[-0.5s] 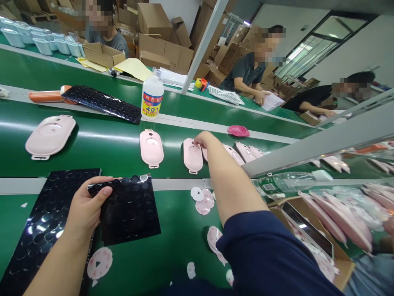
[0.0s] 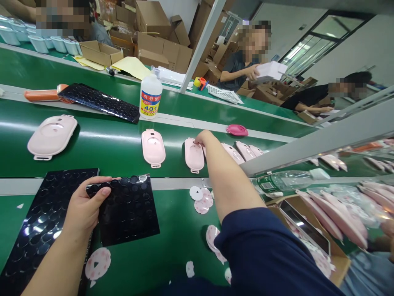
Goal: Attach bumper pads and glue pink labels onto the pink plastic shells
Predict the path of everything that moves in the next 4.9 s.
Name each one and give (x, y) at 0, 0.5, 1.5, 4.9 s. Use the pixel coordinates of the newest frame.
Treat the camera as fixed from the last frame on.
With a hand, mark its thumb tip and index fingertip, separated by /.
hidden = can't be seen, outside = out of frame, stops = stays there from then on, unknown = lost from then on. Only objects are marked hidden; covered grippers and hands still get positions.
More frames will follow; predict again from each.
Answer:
black bumper pad sheet: (126, 209) (126, 211) (119, 202) (81, 184)
left hand: (113, 185)/(106, 180) (110, 186)/(104, 179) (90, 181)/(88, 175) (20, 188)/(51, 174)

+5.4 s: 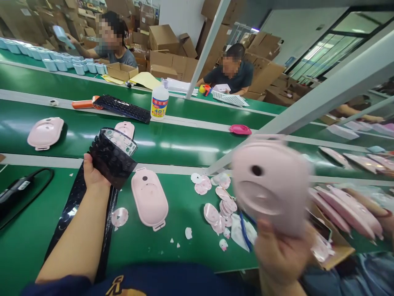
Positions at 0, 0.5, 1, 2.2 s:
black bumper pad sheet: (113, 158) (126, 163) (160, 181) (131, 158)
pink plastic shell: (271, 187) (179, 196) stops
left hand: (79, 153)/(100, 146) (97, 158)/(96, 150) (153, 204)/(150, 197) (106, 157)/(96, 154)
right hand: (241, 212)/(250, 201) (184, 207)/(187, 194) (202, 199)/(198, 190) (189, 166)/(182, 171)

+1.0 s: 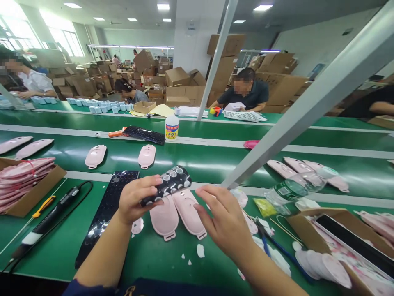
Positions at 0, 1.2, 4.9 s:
black bumper pad sheet: (166, 185) (148, 171) (134, 169)
pink plastic shell: (147, 156) (147, 156) (171, 143)
left hand: (162, 203)/(158, 193) (131, 169)/(125, 167) (115, 167)/(122, 162)
right hand: (201, 203)/(196, 194) (190, 176)/(184, 179) (171, 143)/(179, 134)

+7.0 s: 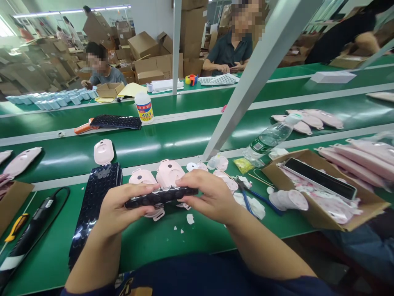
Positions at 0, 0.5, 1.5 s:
black bumper pad sheet: (162, 197) (170, 200) (161, 198)
left hand: (154, 206)/(155, 189) (157, 203)/(162, 193) (154, 203)/(155, 191)
right hand: (179, 195)/(174, 188) (192, 196)/(182, 196) (176, 206)/(174, 190)

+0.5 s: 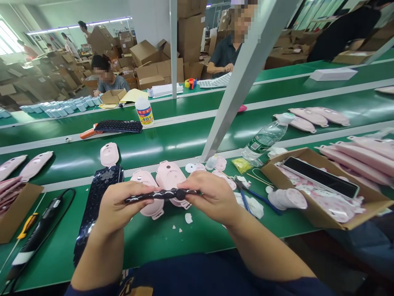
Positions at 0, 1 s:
black bumper pad sheet: (163, 196) (155, 194)
right hand: (183, 191)/(173, 191) (167, 200)/(166, 187)

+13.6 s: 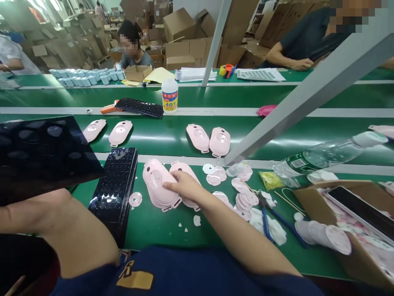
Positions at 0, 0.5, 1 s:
black bumper pad sheet: hidden (106, 167) (125, 153)
pink plastic shell: (161, 183) (171, 140) (175, 139)
right hand: (161, 184)/(165, 181) (170, 139)/(171, 140) (220, 201)/(219, 193)

